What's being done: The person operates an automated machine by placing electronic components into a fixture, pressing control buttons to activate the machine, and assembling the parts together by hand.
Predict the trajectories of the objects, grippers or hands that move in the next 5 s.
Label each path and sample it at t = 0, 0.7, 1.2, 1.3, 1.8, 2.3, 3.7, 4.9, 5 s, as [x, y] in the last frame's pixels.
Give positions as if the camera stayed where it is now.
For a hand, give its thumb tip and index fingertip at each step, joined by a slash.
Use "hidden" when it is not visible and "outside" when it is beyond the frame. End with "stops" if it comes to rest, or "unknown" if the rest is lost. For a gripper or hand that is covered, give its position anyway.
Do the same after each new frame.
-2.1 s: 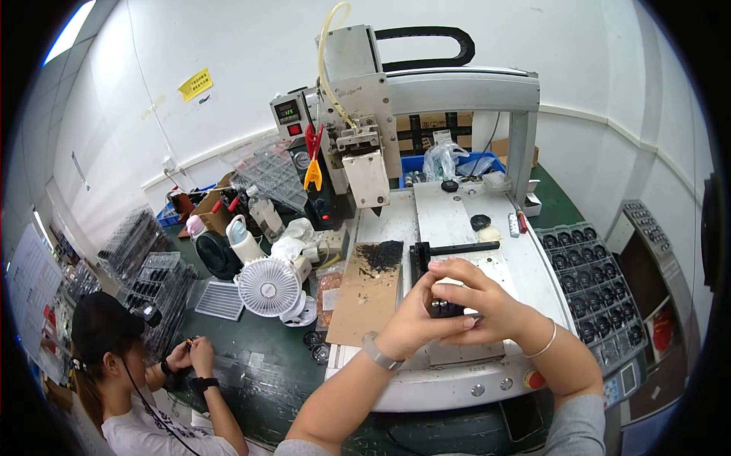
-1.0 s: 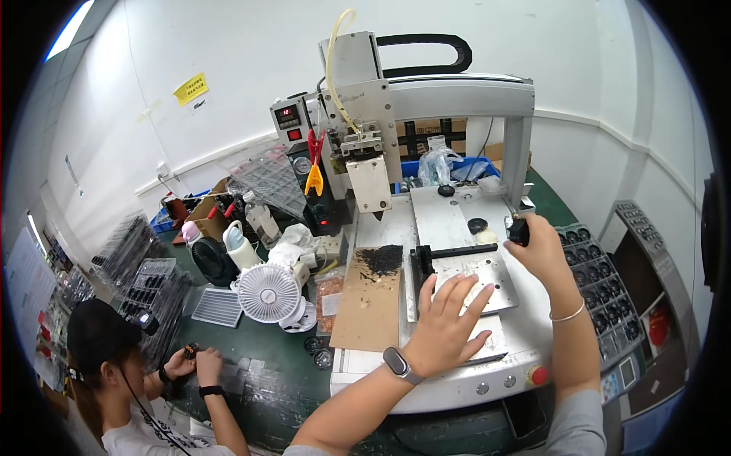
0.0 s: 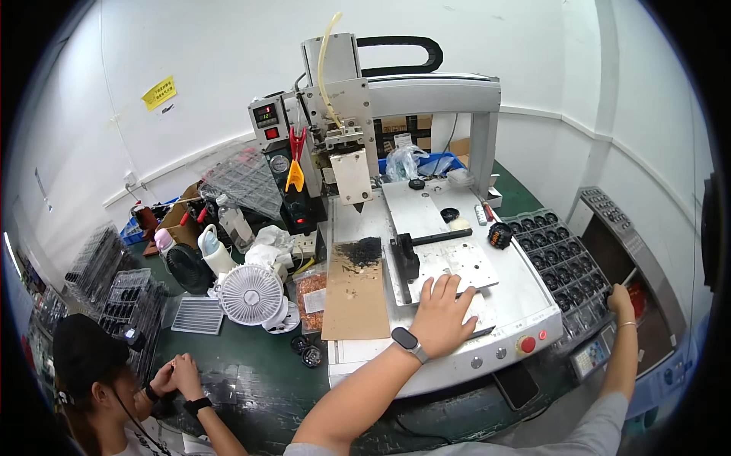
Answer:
black round component: hidden [559, 225] [523, 216] [517, 219] [506, 222] hidden [422, 235] hidden hidden
left hand: [473, 318]/[471, 289] [473, 320]/[471, 290] [476, 320]/[473, 291] [476, 319]/[473, 291] [477, 321]/[473, 291] [476, 319]/[474, 289] [434, 259]/[400, 218] [412, 260]/[389, 231] [406, 258]/[382, 227]
right hand: [614, 298]/[614, 293] [561, 226]/[562, 218] [521, 215]/[519, 204] [517, 214]/[516, 205] [504, 218]/[503, 217] [494, 246]/[492, 230] [432, 216]/[433, 217] [384, 240]/[393, 237] [382, 241]/[389, 237]

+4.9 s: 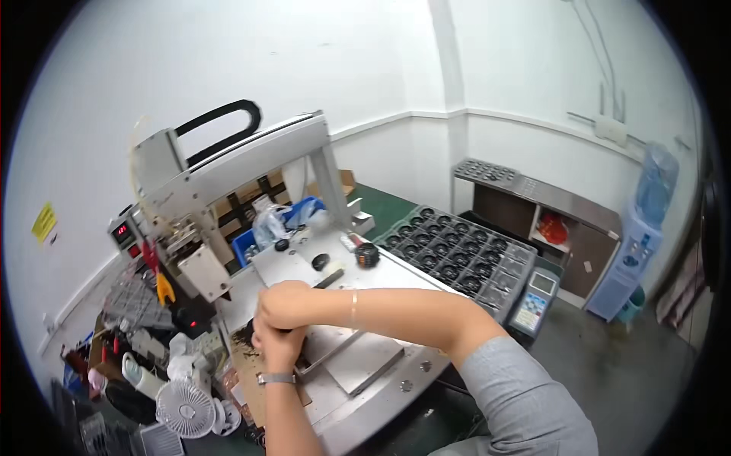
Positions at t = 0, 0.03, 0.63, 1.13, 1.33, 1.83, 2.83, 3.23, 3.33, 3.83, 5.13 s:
left hand: [309, 316]/[278, 297] [303, 317]/[270, 296] [322, 314]/[260, 292] [324, 313]/[265, 292] [324, 313]/[269, 291] [322, 316]/[291, 295] [322, 313]/[297, 299] [326, 314]/[295, 295] stops
right hand: [275, 309]/[283, 302] [274, 311]/[280, 303] [289, 305]/[292, 298] [290, 300]/[292, 290] [290, 296]/[295, 293] [292, 298]/[294, 296] [280, 288]/[282, 281] [288, 295]/[289, 286] stops

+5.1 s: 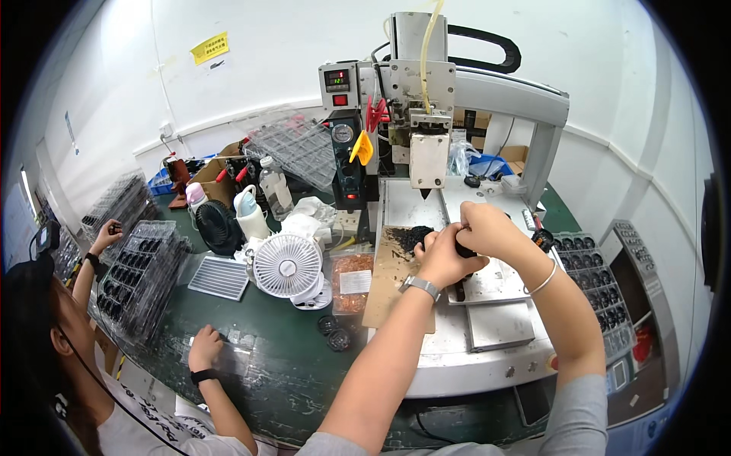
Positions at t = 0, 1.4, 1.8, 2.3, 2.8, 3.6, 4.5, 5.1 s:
cardboard sheet with black residue: [389, 274] [389, 274] [389, 274] [389, 274] [389, 274] [389, 274] [389, 274] [403, 283]
left hand: [485, 265]/[464, 231] [472, 265]/[451, 227] [470, 256]/[458, 226] [433, 249]/[418, 224] [481, 369]/[466, 372] outside [418, 239]/[404, 211] [427, 265]/[396, 232]
right hand: [464, 231]/[470, 225] [496, 298]/[493, 271] [498, 403]/[505, 375] [497, 397]/[505, 373] [485, 388]/[503, 372] [475, 388]/[493, 372] [479, 391]/[497, 374] [486, 391]/[505, 372]

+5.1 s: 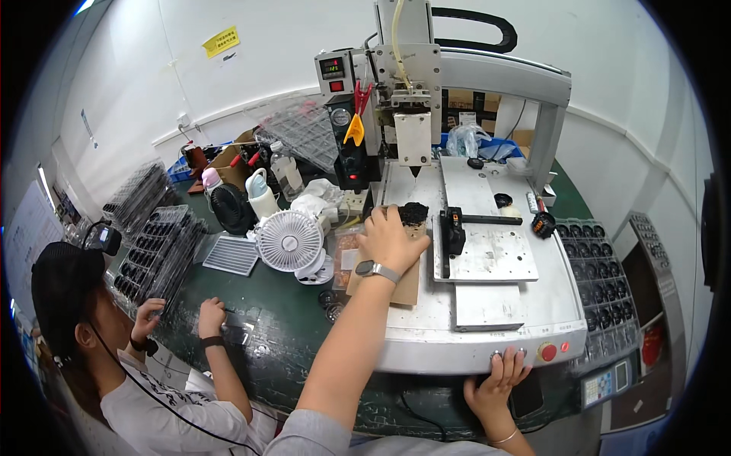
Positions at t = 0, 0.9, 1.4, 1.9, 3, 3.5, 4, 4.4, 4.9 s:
black round component: [455, 221] [455, 221] [455, 221] [455, 221] [455, 221] [455, 221] [455, 221] [455, 209] [455, 203]
black round component: hidden hidden hidden hidden hidden hidden hidden [516, 218] [471, 241]
cardboard sheet with black residue: [397, 260] [405, 249] [398, 243] [392, 265] [385, 261] stops
left hand: [421, 242]/[392, 209] [422, 226]/[395, 210] [413, 215]/[385, 205] [415, 252]/[384, 212] [416, 258]/[377, 222] [416, 258]/[378, 221] [419, 255]/[380, 226] [449, 228]/[432, 214] [455, 212]/[446, 215]
right hand: [477, 376]/[496, 357] [479, 374]/[499, 355] [545, 379]/[567, 347] [565, 281]/[566, 250] [532, 239]/[527, 210] [525, 225]/[542, 224] [532, 235]/[540, 211] [506, 230]/[506, 202] [469, 242]/[461, 229]

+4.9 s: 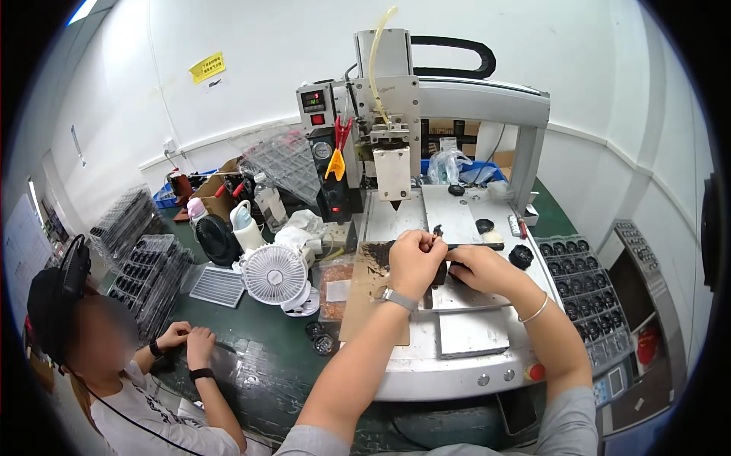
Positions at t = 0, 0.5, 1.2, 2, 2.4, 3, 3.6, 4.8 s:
black round component: [437, 235] [412, 238] [399, 239] [272, 387] [279, 391] [279, 391] [279, 391] hidden
black round component: [455, 269] [441, 260] [440, 248] [438, 232] [438, 232] [438, 232] [438, 232] [437, 248]
left hand: [438, 242]/[429, 245] [424, 245]/[413, 252] [411, 245]/[400, 254] [281, 390]/[270, 389] [359, 435]/[361, 417] [482, 320]/[483, 295] [477, 324]/[475, 294] [443, 252]/[431, 257]
right hand: [453, 270]/[445, 258] [434, 247]/[444, 241] [406, 242]/[420, 229] [545, 355]/[554, 337] [516, 214]/[517, 216] [507, 256]/[509, 252] [517, 247]/[524, 236] [457, 266]/[447, 256]

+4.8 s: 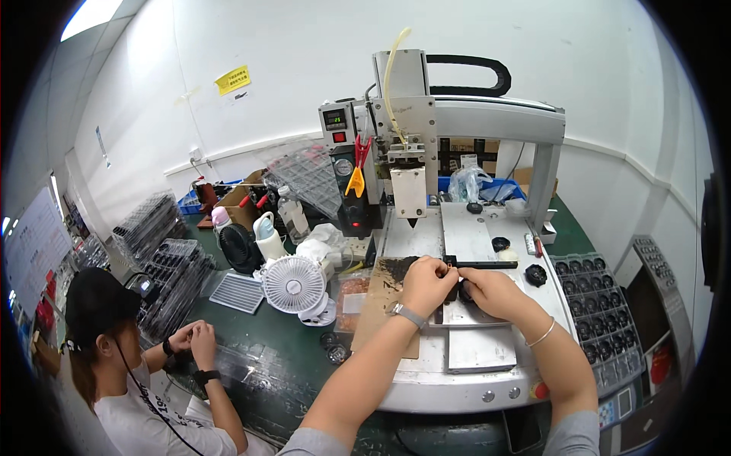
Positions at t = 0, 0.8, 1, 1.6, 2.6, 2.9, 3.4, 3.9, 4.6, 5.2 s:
black round component: [450, 266] [430, 248] [429, 247] [421, 241] [433, 311] [303, 396] [299, 396] hidden hidden hidden
black round component: [466, 292] [453, 286] [452, 289] [453, 285] [451, 258] stops
left hand: [456, 270]/[445, 274] [443, 252]/[434, 258] [442, 251]/[433, 257] [432, 247]/[427, 251] [447, 312]/[439, 310] [317, 399]/[308, 402] [306, 400]/[298, 397] [371, 414]/[373, 409] [492, 355]/[494, 345] [490, 356]/[491, 347]
right hand: [469, 283]/[460, 274] [447, 262]/[454, 259] [449, 263]/[455, 263] [456, 261]/[459, 262] [497, 286]/[494, 255] [563, 395]/[582, 375] [558, 387]/[579, 370] [536, 227]/[538, 237] [523, 278]/[534, 269] [525, 273]/[536, 257]

